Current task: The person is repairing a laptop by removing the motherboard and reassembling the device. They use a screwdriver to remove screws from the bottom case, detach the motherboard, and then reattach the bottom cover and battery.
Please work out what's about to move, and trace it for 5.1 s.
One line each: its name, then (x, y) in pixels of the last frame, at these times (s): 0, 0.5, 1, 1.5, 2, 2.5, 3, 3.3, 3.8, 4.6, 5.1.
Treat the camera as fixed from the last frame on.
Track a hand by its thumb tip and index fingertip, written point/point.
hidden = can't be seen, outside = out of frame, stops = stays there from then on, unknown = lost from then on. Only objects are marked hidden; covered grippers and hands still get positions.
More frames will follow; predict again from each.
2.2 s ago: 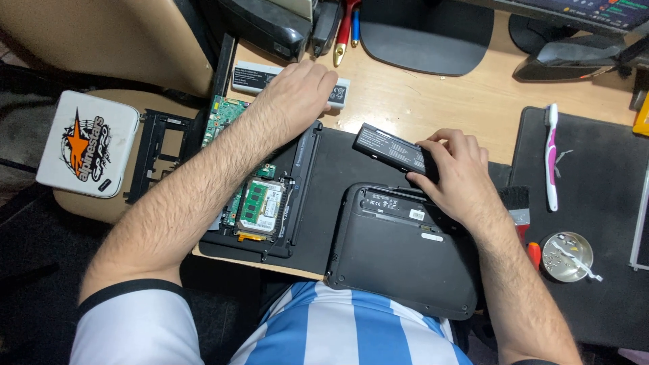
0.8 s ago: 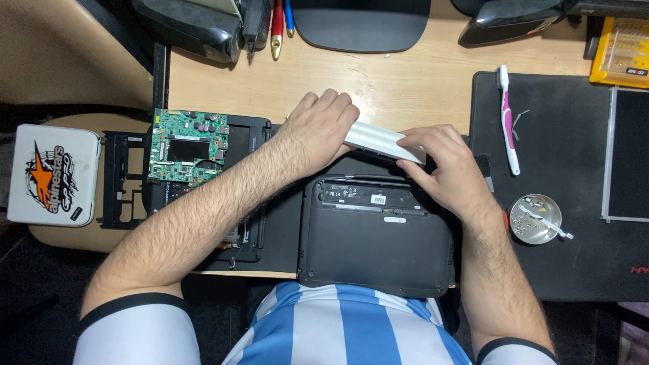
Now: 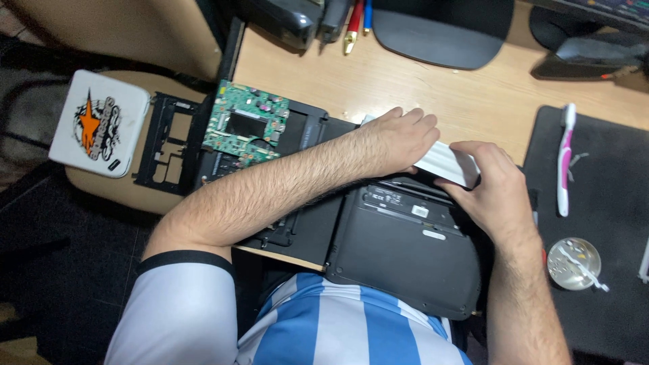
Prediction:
white laptop battery: (424, 154) (326, 77) (320, 75) (306, 70) (292, 73) (292, 64) stops
black laptop with carry handle: (406, 248) (406, 248) (406, 248) (406, 248) (406, 248) (406, 248) (406, 248) (406, 244) (397, 235) (403, 246) (406, 255)
orange-handled screwdriver: (542, 258) (542, 258) (542, 258) (542, 258) (542, 258) (542, 258) (542, 258) (542, 258) (542, 258) (532, 269) (527, 275)
left hand: (412, 173)/(426, 136) (325, 94)/(330, 53) (317, 100)/(328, 47) (253, 55)/(257, 43) (235, 53)/(241, 44) (236, 36)/(239, 30) (292, 155)/(287, 144) (391, 266)/(396, 235) (398, 297)/(409, 233) (396, 234)/(380, 182) (397, 250)/(380, 208)
right hand: (441, 184)/(455, 149) (375, 110)/(359, 77) (356, 108)/(353, 74) (359, 90)/(364, 72) (343, 89)/(347, 74) (345, 80)/(351, 64) (418, 145)/(418, 135) (486, 239)/(488, 240) (517, 273)/(527, 268) (533, 283)/(542, 289) (507, 274)/(540, 262)

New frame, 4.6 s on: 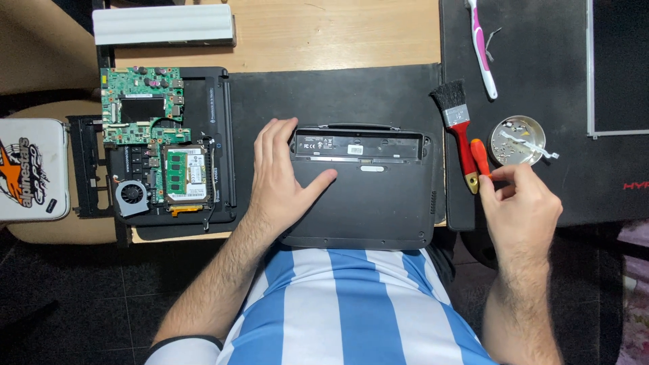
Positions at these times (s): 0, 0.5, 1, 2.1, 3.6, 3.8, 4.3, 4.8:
orange-handled screwdriver: (483, 165) (466, 166) (379, 138) (377, 140) (381, 142) (382, 150) (380, 137) (386, 139)
left hand: (332, 171)/(295, 122) (337, 186)/(303, 149) (331, 181)/(321, 157) stops
right hand: (487, 178)/(495, 180) (447, 171)/(471, 145) (371, 136)/(376, 121) (369, 139)/(368, 127) (392, 137)/(381, 120) (376, 158)/(383, 140) (393, 134)/(375, 123) (389, 145)/(384, 114)

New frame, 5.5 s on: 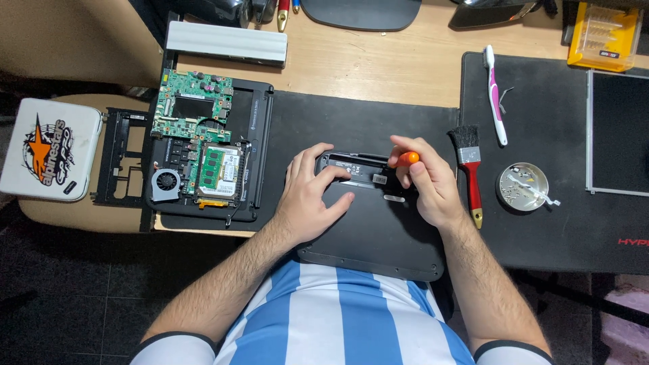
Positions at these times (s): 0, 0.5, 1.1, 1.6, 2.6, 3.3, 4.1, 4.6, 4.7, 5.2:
orange-handled screwdriver: (406, 160) (409, 165) (413, 165) (493, 192) (506, 204) (435, 170) (427, 168) (426, 165) (428, 167) (430, 172)
right hand: (415, 161)/(392, 142) (391, 168)/(400, 150) (402, 161)/(401, 160) (485, 189)/(495, 182) (483, 193)/(480, 193) (414, 173)/(431, 159) (428, 167)/(427, 145) (444, 160)/(427, 140) (450, 162)/(442, 147) (439, 168)/(440, 161)

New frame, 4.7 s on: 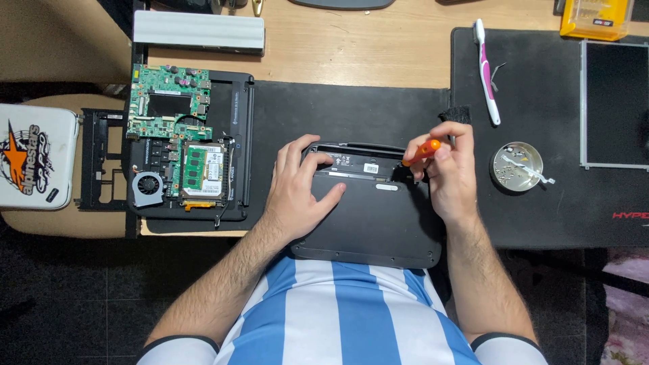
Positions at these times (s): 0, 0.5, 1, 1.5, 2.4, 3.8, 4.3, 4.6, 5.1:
right hand: (442, 147)/(433, 131) (431, 154)/(432, 145) (442, 148)/(418, 132) (428, 160)/(431, 134) (421, 156)/(415, 125) (435, 163)/(414, 136) (415, 156)/(425, 128) (416, 155)/(421, 130) (426, 155)/(435, 131)

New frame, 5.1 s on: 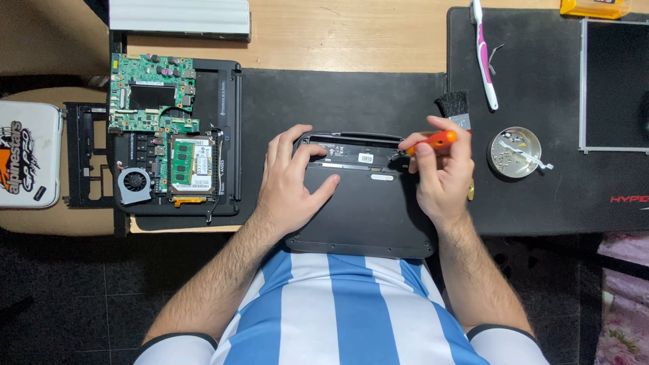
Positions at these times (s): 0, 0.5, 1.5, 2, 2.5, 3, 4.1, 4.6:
orange-handled screwdriver: (428, 143) (562, 162) (340, 131) (327, 129) (320, 136) (329, 142) (323, 138) (323, 140)
left hand: (337, 177)/(323, 155) (337, 175)/(326, 154) (319, 173)/(301, 136) (320, 172)/(304, 137) stops
right hand: (421, 143)/(430, 118) (542, 148)/(549, 155) (327, 142)/(321, 133) (320, 137)/(320, 104) (314, 140)/(305, 114) (318, 149)/(325, 126) (326, 130)/(319, 129) (331, 133)/(317, 118)

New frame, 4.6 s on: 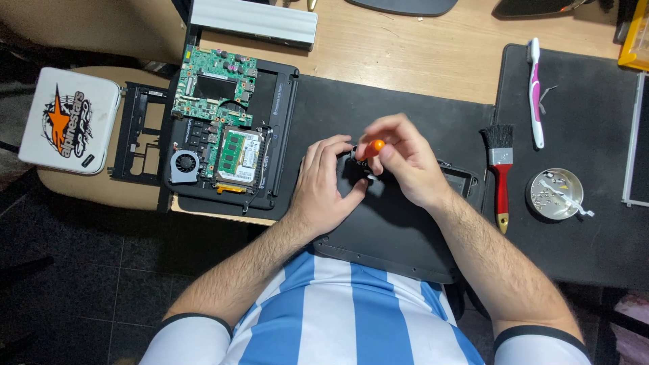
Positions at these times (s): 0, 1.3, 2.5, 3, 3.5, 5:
black laptop with carry handle: (392, 214) (392, 213) (400, 211) (401, 210) (404, 207) (403, 164)
orange-handled screwdriver: (371, 151) (379, 140) (635, 205) (550, 223) (562, 225) (510, 221)
left hand: (363, 181)/(352, 150) (362, 181)/(352, 150) (363, 180)/(352, 149) (377, 196)/(345, 162) (378, 197)/(345, 164) (374, 223)/(378, 164)
right hand: (382, 146)/(368, 130) (398, 129)/(374, 116) (617, 195)/(622, 198) (545, 225)/(525, 216) (555, 228)/(535, 216) (505, 222)/(542, 215)

